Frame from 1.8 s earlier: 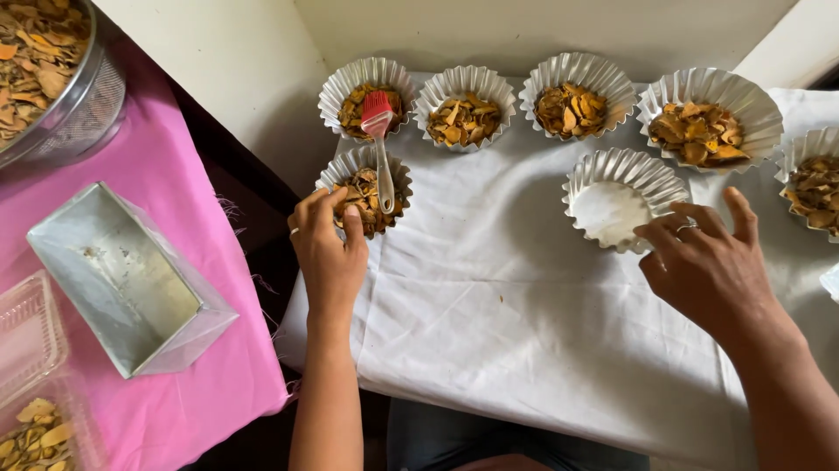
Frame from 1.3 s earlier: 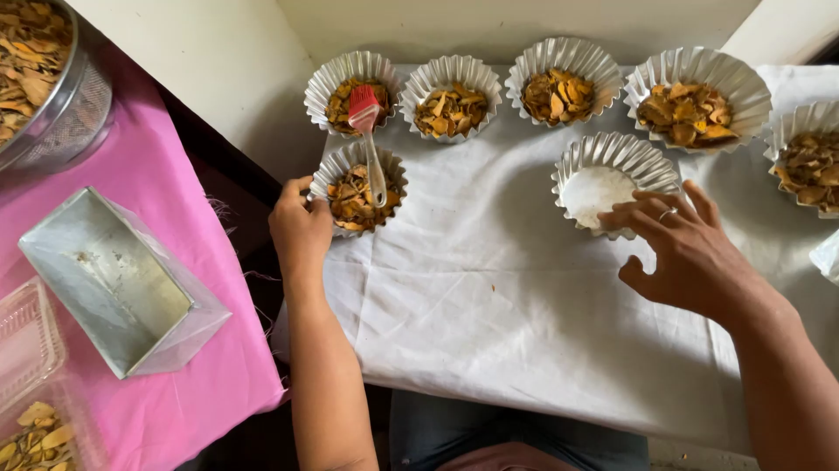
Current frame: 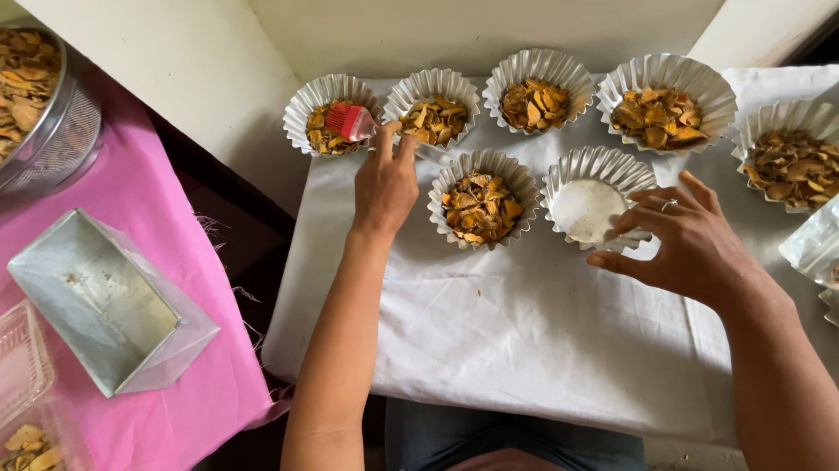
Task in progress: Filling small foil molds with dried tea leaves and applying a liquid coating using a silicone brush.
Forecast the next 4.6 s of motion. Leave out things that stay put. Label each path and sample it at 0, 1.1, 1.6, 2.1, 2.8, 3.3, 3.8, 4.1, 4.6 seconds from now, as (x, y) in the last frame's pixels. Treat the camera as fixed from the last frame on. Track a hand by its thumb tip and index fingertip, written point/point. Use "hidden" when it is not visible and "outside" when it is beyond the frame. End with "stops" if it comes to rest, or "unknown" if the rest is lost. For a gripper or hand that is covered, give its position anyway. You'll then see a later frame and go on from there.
red silicone brush with clear handle: (380, 133) (388, 185) (363, 184) (416, 172) (383, 173) (377, 181) (405, 215) (402, 205) (401, 206)
shiny fluted metal mold: (598, 196) (621, 202) stops
small dried orange slice: hidden hidden hidden hidden hidden hidden (539, 167) (615, 236) (615, 236)
left hand: (404, 155)/(413, 142) (354, 191)/(354, 173) (419, 168)/(427, 147) (460, 175)/(468, 152) (422, 165)/(431, 149) (425, 170)/(431, 153) (454, 191)/(461, 176) (446, 189)/(451, 170) (449, 189)/(455, 172)
right hand: (596, 270)/(610, 236) (499, 239)/(516, 135) (474, 235)/(481, 151) (487, 260)/(505, 212) (493, 231)/(502, 222) (498, 213)/(502, 211) (552, 177)/(553, 183) (570, 194)/(610, 208) (490, 220)/(496, 215)

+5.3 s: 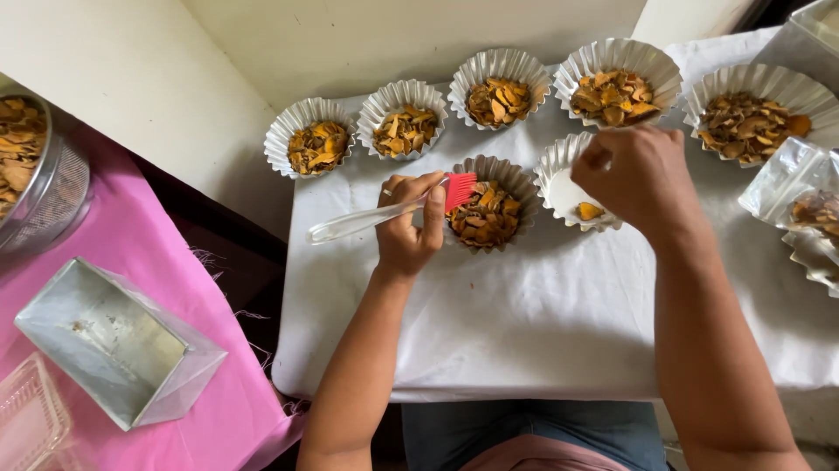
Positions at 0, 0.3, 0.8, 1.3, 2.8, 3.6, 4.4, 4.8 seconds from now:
red silicone brush with clear handle: (393, 211) (392, 208) (381, 209) (377, 210) (385, 209) (404, 188) (383, 199) (386, 202)
left hand: (439, 190)/(442, 173) (436, 186)/(439, 171) (427, 191)/(433, 176) (419, 191)/(423, 175) (429, 190)/(431, 175) (440, 187)/(442, 184) (425, 187)/(428, 176) (427, 183)/(428, 173)
right hand: (577, 160)/(584, 168) (503, 211)/(509, 203) (493, 209)/(498, 206) (564, 169)/(570, 174) (529, 176)/(543, 170) (486, 201)/(496, 197) (569, 170)/(585, 172) (500, 188)/(512, 175)

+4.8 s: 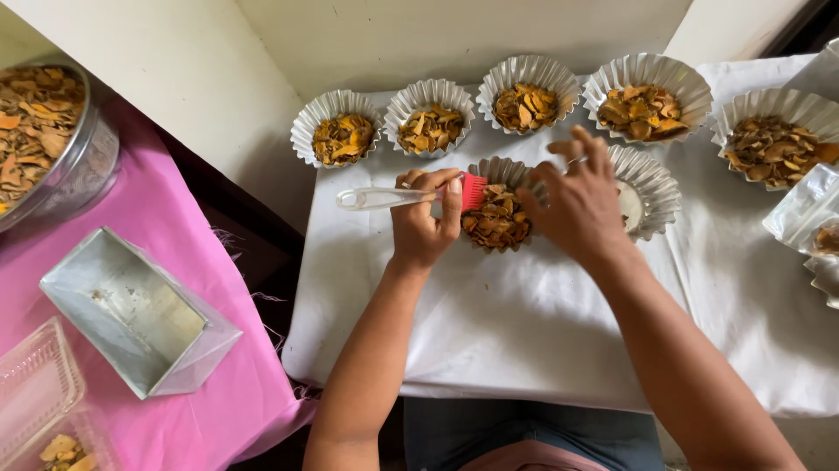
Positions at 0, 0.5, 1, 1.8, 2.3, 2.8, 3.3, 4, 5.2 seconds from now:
red silicone brush with clear handle: (413, 196) (419, 193) (434, 207) (415, 205) (424, 187) (431, 190) (446, 239) (402, 205) (400, 198)
left hand: (456, 182)/(457, 171) (461, 184)/(464, 176) (472, 190)/(475, 176) (459, 183)/(459, 169) (466, 175)/(469, 167) (472, 177)/(472, 168) (479, 209)/(480, 188) (448, 185)/(453, 171) (444, 188)/(451, 184)
right hand: (524, 193)/(537, 181) (510, 216)/(517, 205) (513, 200)/(519, 201) (516, 200)/(528, 192) (499, 222)/(509, 209) (509, 229)/(512, 216) (519, 175)/(519, 179) (540, 190)/(543, 182) (533, 214)/(542, 204)

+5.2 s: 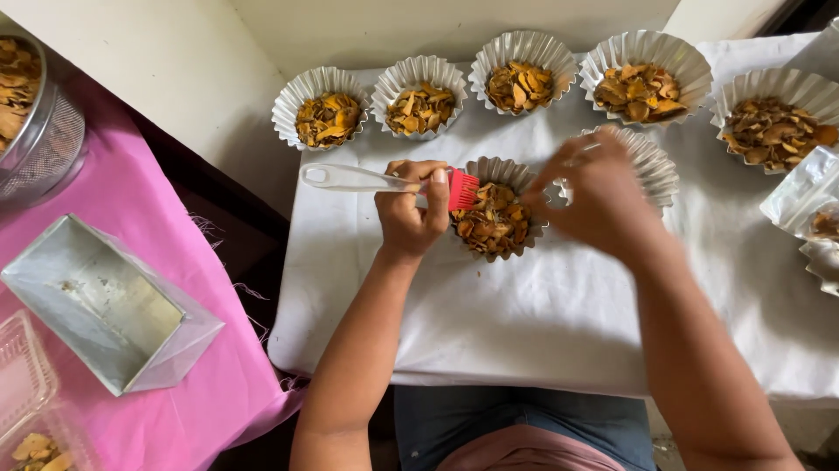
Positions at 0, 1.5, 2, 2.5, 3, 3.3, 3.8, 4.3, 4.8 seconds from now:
red silicone brush with clear handle: (392, 184) (390, 186) (412, 199) (400, 179) (399, 175) (407, 185) (385, 173) (382, 176) (435, 202)
left hand: (438, 174)/(445, 169) (436, 170)/(441, 161) (461, 184)/(466, 177) (442, 174)/(448, 168) (443, 171)/(449, 168) (454, 176)/(461, 172) (429, 169)/(437, 163) (426, 165)/(434, 164) (476, 186)/(480, 176)
right hand: (530, 201)/(539, 191) (499, 231)/(509, 223) (509, 194)/(515, 191) (584, 176)/(605, 175) (513, 216)/(516, 207) (507, 192)/(510, 197) (585, 175)/(614, 178) (494, 216)/(496, 198) (512, 183)/(519, 184)

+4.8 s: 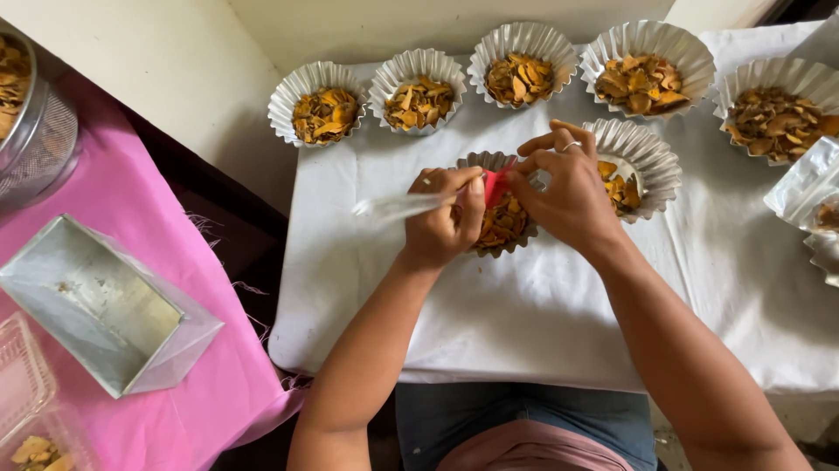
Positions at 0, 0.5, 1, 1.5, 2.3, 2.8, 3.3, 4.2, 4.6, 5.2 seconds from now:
red silicone brush with clear handle: (433, 200) (397, 174) (408, 168) (402, 196) (386, 172) (397, 200) (399, 176) (393, 173) stops
left hand: (475, 184)/(478, 173) (442, 167)/(447, 161) (449, 162)/(452, 160) (454, 174)/(459, 163) (433, 157)/(438, 151) (452, 180)/(460, 175) (442, 169)/(446, 157) (439, 160)/(443, 155) (438, 160)/(444, 156) (441, 163)/(449, 159)
right hand: (511, 180)/(517, 180) (570, 160)/(592, 158) (506, 210)/(510, 201) (517, 174)/(519, 173) (504, 208)/(513, 198) (512, 191)/(515, 187) (589, 174)/(616, 181) (504, 207)/(515, 176) (516, 190)/(525, 188) (553, 179)/(559, 176)

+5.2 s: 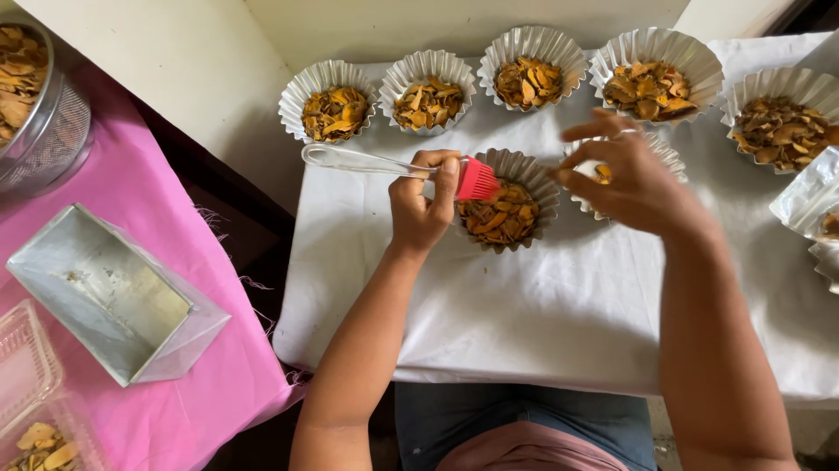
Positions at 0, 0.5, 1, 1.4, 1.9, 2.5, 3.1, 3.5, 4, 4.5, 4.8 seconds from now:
red silicone brush with clear handle: (402, 169) (422, 166) (416, 165) (430, 185) (424, 172) (422, 181) (414, 178) (412, 180) (419, 161) (421, 162) (403, 192)
left hand: (450, 163)/(458, 159) (465, 157)/(470, 149) (457, 156)/(463, 147) (479, 175)/(488, 166) (463, 163)/(464, 145) (462, 166)/(458, 135) (453, 165)/(454, 141) (454, 164)/(455, 141) (461, 156)/(462, 138) (461, 154)/(463, 138) (452, 171)/(457, 153)
right hand: (560, 182)/(566, 179) (509, 218)/(517, 205) (506, 207)/(508, 195) (523, 164)/(527, 170) (592, 156)/(602, 167) (514, 197)/(518, 187) (603, 165)/(620, 161) (537, 184)/(543, 174) (500, 205)/(504, 181) (519, 201)/(515, 195) (529, 179)/(530, 164)

